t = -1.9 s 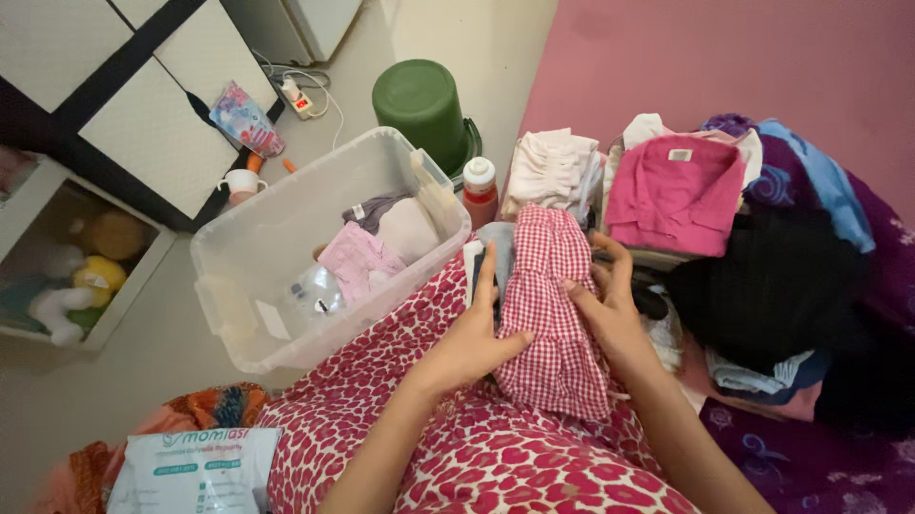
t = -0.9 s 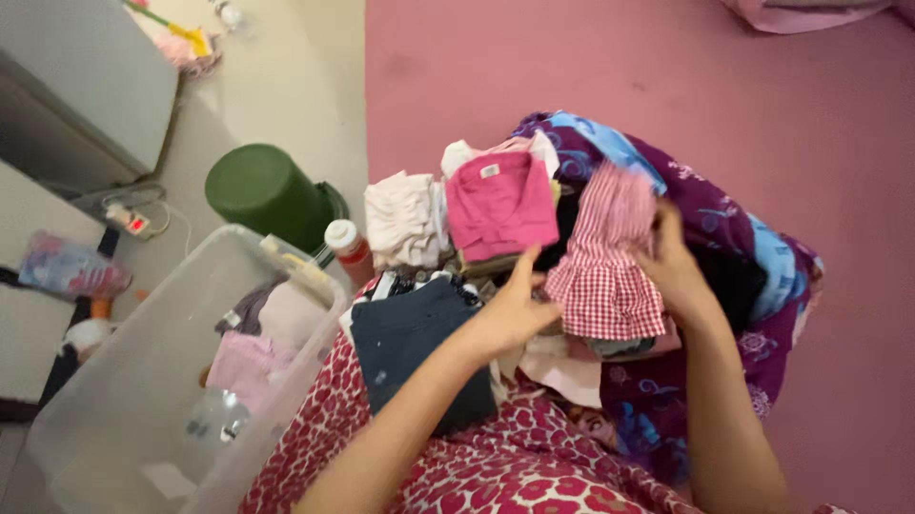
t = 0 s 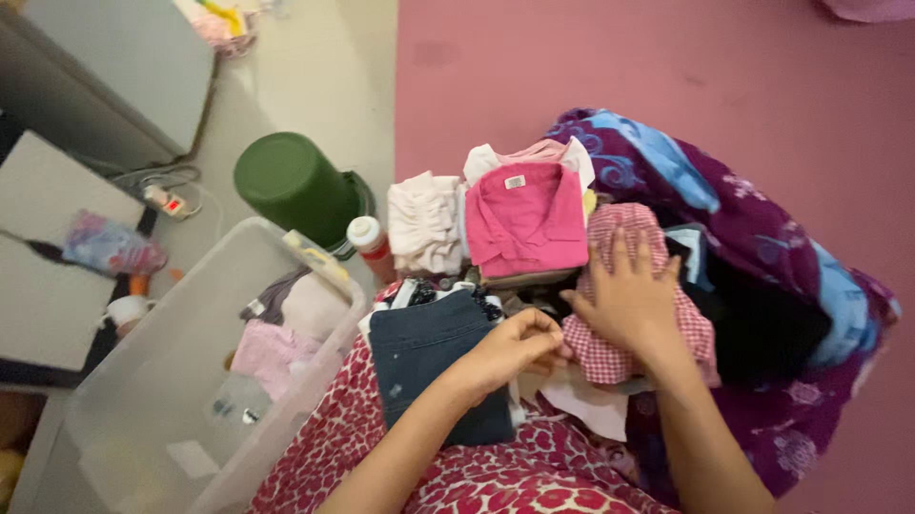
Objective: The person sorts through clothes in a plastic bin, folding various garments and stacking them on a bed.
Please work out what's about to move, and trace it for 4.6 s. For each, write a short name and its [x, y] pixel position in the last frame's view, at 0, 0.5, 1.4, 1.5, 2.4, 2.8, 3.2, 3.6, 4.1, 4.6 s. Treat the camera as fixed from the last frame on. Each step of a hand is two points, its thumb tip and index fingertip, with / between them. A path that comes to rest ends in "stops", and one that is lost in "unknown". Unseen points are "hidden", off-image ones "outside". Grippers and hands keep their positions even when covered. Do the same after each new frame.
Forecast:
red gingham garment: [636, 297] [605, 289] stops
light pink checked shirt: [274, 356] [274, 356] [252, 361] [252, 363] [220, 321] [352, 349] [455, 359] [460, 345] [448, 352] [441, 348]
left hand: [557, 335]/[560, 341] [333, 344]/[351, 331] [216, 390]/[191, 386] [221, 400]/[193, 388] [214, 389]/[148, 384] [273, 364]/[280, 318] [416, 400]/[385, 344] [404, 409]/[379, 363] [398, 434]/[375, 402] [410, 444]/[356, 388]
right hand: [569, 297]/[597, 244] [490, 293]/[493, 242] [263, 357]/[274, 321] [268, 359]/[283, 322] [186, 294]/[187, 294] [245, 354]/[231, 356] [435, 340]/[434, 292] [468, 397]/[498, 333] [460, 421]/[471, 342] [452, 409]/[438, 343]

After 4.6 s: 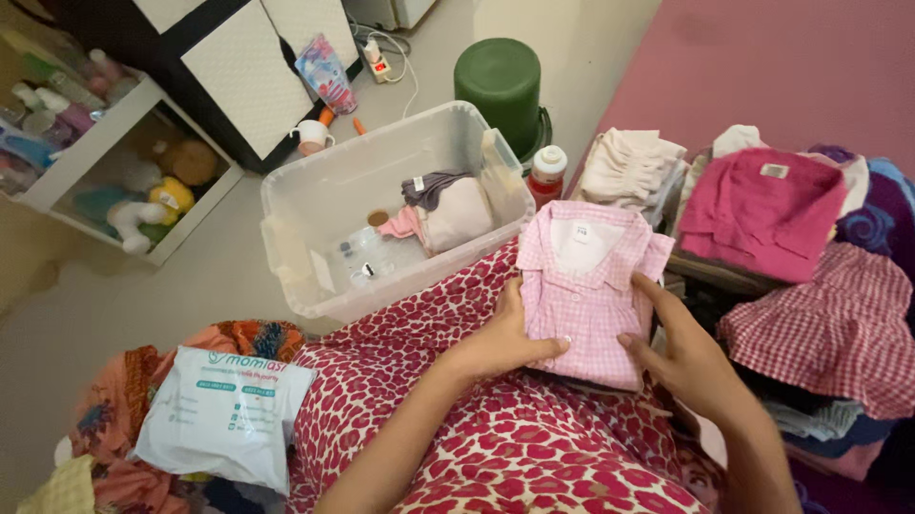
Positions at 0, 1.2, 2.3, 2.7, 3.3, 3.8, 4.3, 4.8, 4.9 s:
light pink checked shirt: [586, 293] [623, 224] stops
folded white garment: [456, 213] [461, 198] [454, 200] [406, 183] [441, 198] [639, 256] [642, 320] [663, 339] [672, 336]
pink knitted garment: [400, 224] [400, 224] [392, 217] [410, 216] [357, 200] [553, 214] [573, 259] [584, 248] [580, 247]
left hand: [561, 348]/[524, 278] [436, 264]/[436, 257] [405, 226]/[412, 215] [343, 213]/[340, 200] [343, 218]/[396, 185] [527, 186]/[593, 188] [592, 235]/[619, 246] [608, 256]/[625, 259] [602, 252]/[628, 262]
right hand: [625, 340]/[640, 278] [452, 249]/[422, 213] [423, 245]/[408, 218] [405, 200]/[377, 170] [426, 289]/[355, 244] [657, 251]/[688, 179] [659, 321]/[667, 273] [715, 314]/[726, 287] [730, 307]/[738, 287]

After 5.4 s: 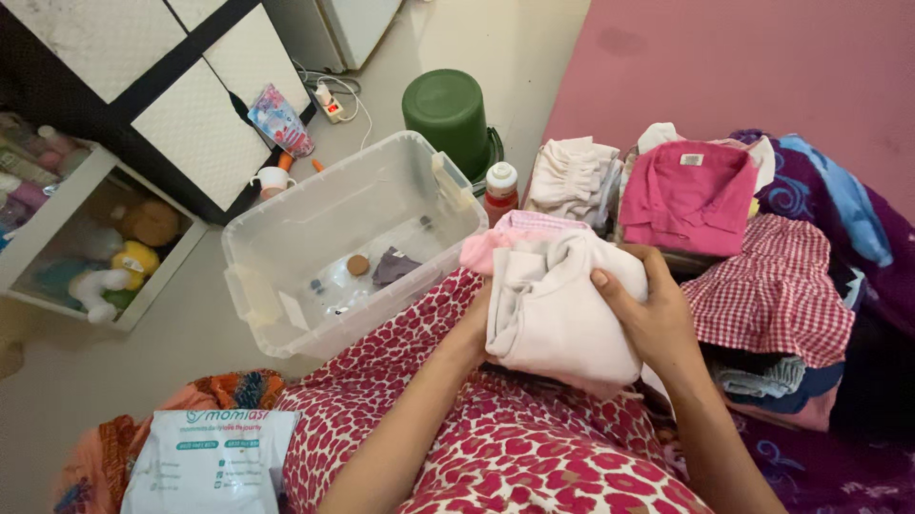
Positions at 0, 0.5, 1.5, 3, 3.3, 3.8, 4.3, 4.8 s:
light pink checked shirt: [543, 223] [543, 223] [543, 223] [555, 213] [561, 212] [642, 195] outside outside
folded white garment: [566, 311] [590, 308] [570, 308] [535, 288] [547, 290] [624, 298] outside outside
pink knitted garment: [486, 250] [514, 230] [499, 247] [609, 306] [626, 307] [721, 282] [911, 286] [773, 422]
left hand: [530, 260]/[548, 257] [558, 300]/[516, 230] [526, 283]/[502, 268] [486, 272]/[506, 285] [498, 275]/[515, 285] [558, 273]/[557, 267] outside/[878, 348] [830, 474]/[819, 482]
right hand: [594, 275]/[612, 251] [639, 294]/[663, 246] [627, 323]/[622, 302] [584, 307]/[574, 299] [611, 295]/[585, 303] [693, 309]/[687, 267] outside outside

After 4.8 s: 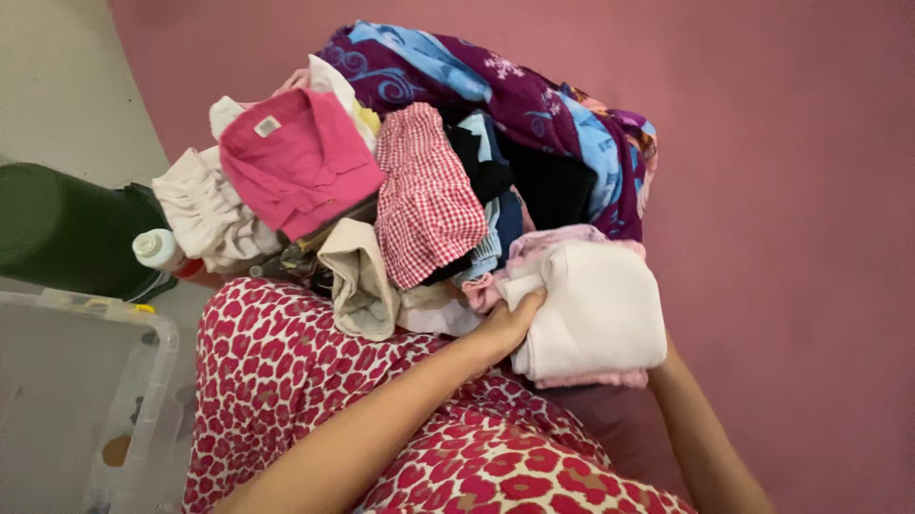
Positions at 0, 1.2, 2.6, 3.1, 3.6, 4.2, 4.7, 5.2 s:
light pink checked shirt: [555, 238] [521, 245] stops
small purple-grey cloth: [123, 431] [123, 431] [116, 419] [179, 512] [177, 511] [184, 508] stops
clear plastic bin: [79, 407] [79, 407] [94, 438] [110, 438] [84, 441] [86, 435] [69, 439] [62, 442]
left hand: [539, 292]/[548, 293] [80, 459]/[88, 423] [122, 502]/[123, 504] outside outside outside stops
right hand: [620, 281]/[627, 241] [259, 418]/[211, 386] [90, 428]/[89, 402] [70, 505]/[89, 499] [140, 465]/[111, 480] [131, 479]/[115, 488] [123, 505]/[98, 499] outside

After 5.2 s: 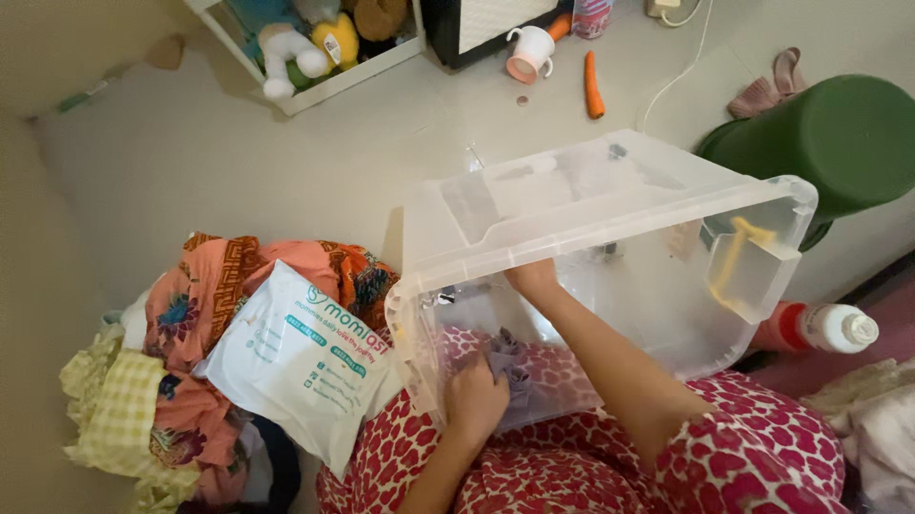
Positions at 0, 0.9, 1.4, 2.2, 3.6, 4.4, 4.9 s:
small purple-grey cloth: [508, 366] [516, 361] [559, 406] outside outside hidden hidden
round brown disc: hidden [622, 361] [678, 394] [666, 500] hidden hidden hidden
clear plastic bin: [593, 278] [568, 281] [556, 276] stops
left hand: [502, 374]/[485, 358] [506, 361]/[499, 337] [567, 418]/[526, 358] outside outside outside outside
right hand: [500, 248]/[501, 240] [646, 406]/[636, 375] [733, 478]/[725, 438] outside outside outside outside

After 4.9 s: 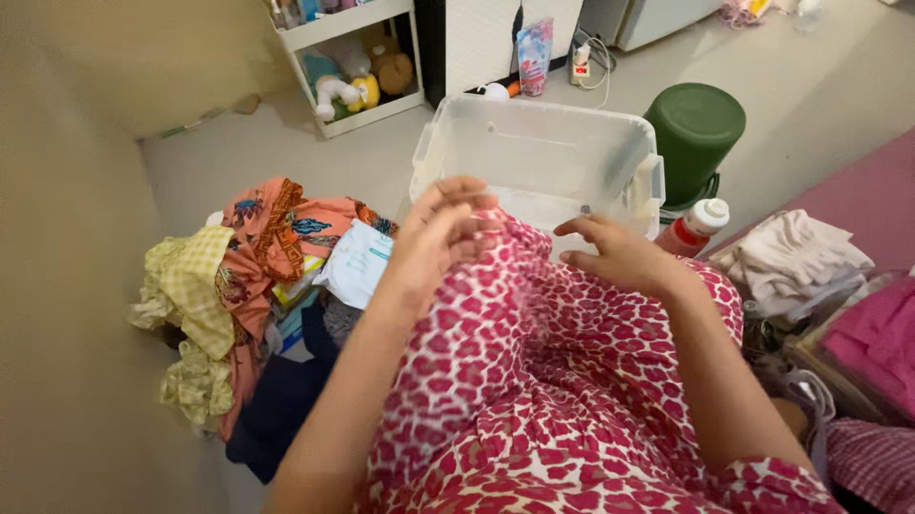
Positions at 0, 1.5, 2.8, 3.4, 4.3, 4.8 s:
clear plastic bin: [538, 171] [479, 108] [490, 117] [520, 169] [520, 169] hidden
left hand: [463, 202]/[479, 182] [472, 181]/[453, 156] [479, 222]/[483, 195] unknown
right hand: [565, 256]/[558, 231] [516, 162]/[505, 128] [520, 183]/[510, 189] [748, 229]/[740, 226] outside outside

